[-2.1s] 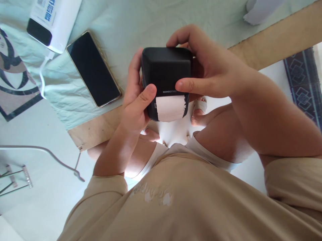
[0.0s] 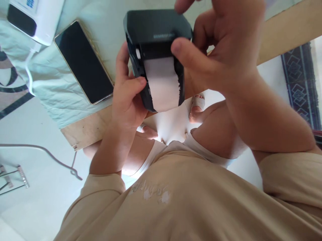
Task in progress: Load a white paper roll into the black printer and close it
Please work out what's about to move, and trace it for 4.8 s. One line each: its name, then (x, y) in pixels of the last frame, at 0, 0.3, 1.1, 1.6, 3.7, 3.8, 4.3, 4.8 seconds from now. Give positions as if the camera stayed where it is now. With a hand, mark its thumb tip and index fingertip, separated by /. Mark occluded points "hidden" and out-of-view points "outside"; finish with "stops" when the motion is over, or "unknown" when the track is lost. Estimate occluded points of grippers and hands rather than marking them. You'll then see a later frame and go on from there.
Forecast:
black portable printer: (158, 62) (158, 56) (160, 53) (163, 54) (163, 53) (164, 44) (163, 50) (162, 51)
white paper roll with narrow core: (162, 77) (162, 73) (169, 66) outside hidden (206, 8) stops
white paper roll with wide black core: outside outside outside hidden hidden hidden (164, 64) (163, 78)
left hand: (141, 71)/(132, 43) (146, 78)/(139, 43) (150, 79)/(142, 46) (148, 80)/(141, 45) (152, 79)/(143, 46) (150, 77)/(145, 50) (149, 76)/(147, 44) (160, 83)/(143, 44)
right hand: (168, 42)/(168, 24) (167, 19)/(169, 36) (174, 73)/(181, 50) outside unknown

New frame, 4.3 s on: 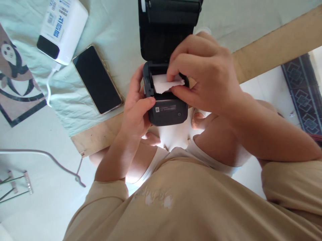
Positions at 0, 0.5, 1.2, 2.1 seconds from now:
black portable printer: (166, 70) (166, 71) (167, 72) (167, 91)
white paper roll with wide black core: (167, 83) (167, 95) (169, 99) (170, 116)
left hand: (154, 93)/(152, 66) (163, 98)/(149, 65) (168, 104)/(147, 65) (156, 96)/(154, 72)
right hand: (177, 80)/(172, 84) (170, 113)/(171, 99) (195, 40)/(175, 22) (166, 102)/(162, 60)

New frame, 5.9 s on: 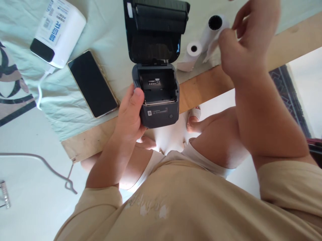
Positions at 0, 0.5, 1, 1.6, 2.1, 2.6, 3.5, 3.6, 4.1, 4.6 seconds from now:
black portable printer: (157, 74) (157, 74) (151, 72) (152, 70) (151, 74) (156, 72) (156, 91) stops
white paper roll with narrow core: (191, 56) (186, 56) (193, 64) (157, 78) (156, 97) (161, 100) (164, 114) (164, 115) (159, 118) (161, 115)
left hand: (136, 83)/(150, 83) (138, 83)/(151, 80) (125, 78)/(153, 83) (132, 82)/(149, 82) (140, 89)/(148, 84) (162, 105)/(145, 80) (156, 108)/(141, 75) (152, 103)/(141, 75) (143, 96)/(140, 74) (125, 80)/(142, 73)
right hand: (223, 45)/(216, 2) (188, 72)/(174, 46) (192, 57)/(180, 57) (170, 85)/(148, 71) (165, 103)/(165, 109) unknown

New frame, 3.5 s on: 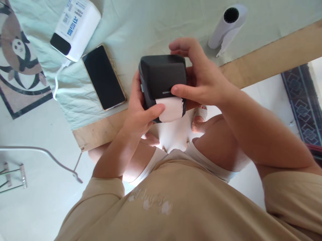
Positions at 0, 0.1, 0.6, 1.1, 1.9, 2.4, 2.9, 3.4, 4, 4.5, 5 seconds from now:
black portable printer: (164, 86) (163, 86) (161, 87) (163, 86) (166, 76) (166, 73) (167, 69) (164, 67) (159, 62) stops
white paper roll with narrow core: (170, 109) (170, 109) (165, 112) (168, 110) (168, 89) (172, 94) (229, 21) (193, 53) (197, 54) stops
white paper roll with wide black core: (226, 27) (226, 27) (226, 27) (226, 27) (226, 27) (226, 27) (226, 27) (226, 27) (200, 14) (223, 16) (238, 16)
left hand: (163, 102)/(150, 69) (159, 97)/(150, 69) (151, 89)/(149, 68) (134, 74)/(150, 67) (145, 80)/(157, 75) unknown
right hand: (169, 92)/(163, 55) (169, 94)/(163, 57) (164, 98)/(161, 60) (169, 92)/(162, 63) (222, 29)/(171, 54) (180, 97)/(169, 82) outside/(223, 1) (191, 69)/(191, 49) (221, 9)/outside (222, 44)/(223, 21) (234, 13)/outside

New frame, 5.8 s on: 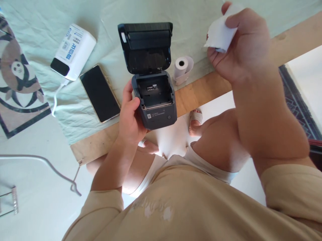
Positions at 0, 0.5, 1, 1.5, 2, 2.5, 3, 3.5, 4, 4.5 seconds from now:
black portable printer: (151, 80) (153, 81) (154, 84) (153, 81) (152, 81) (158, 84) (158, 99) (154, 100) stops
white paper roll with wide black core: (222, 31) (226, 30) (166, 70) (154, 93) (156, 105) (163, 107) (162, 116) (160, 125) stops
left hand: (135, 93)/(138, 80) (137, 92)/(138, 80) (137, 92)/(140, 83) (143, 96)/(140, 82) (152, 105)/(140, 80) (160, 112)/(145, 79) unknown
right hand: (223, 27)/(227, 7) (214, 42)/(222, 10) (176, 83)/(163, 59) (164, 90)/(156, 96) (159, 121)/(162, 116) unknown

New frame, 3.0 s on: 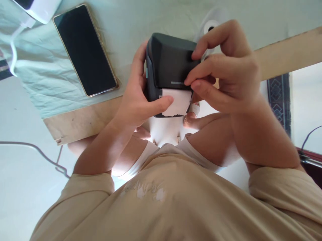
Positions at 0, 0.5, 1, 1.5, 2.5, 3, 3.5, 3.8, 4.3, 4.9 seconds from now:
black portable printer: (172, 74) (168, 73) (167, 74) (166, 75) (167, 69) (173, 45) (175, 50) (175, 50) (176, 51) (169, 48)
white paper roll with narrow core: (210, 30) (210, 30) (210, 30) (210, 30) (210, 30) (210, 30) (210, 30) (210, 30) (210, 30) (199, 45)
white paper roll with wide black core: (172, 98) (166, 111) (165, 110) (168, 109) (166, 97) (171, 77) (244, 30) outside (252, 17) outside
right hand: (189, 87)/(184, 83) (176, 95)/(176, 32) (176, 94)/(175, 34) (175, 94)/(168, 45) (175, 73)/(191, 33) (172, 68)/(178, 64) unknown

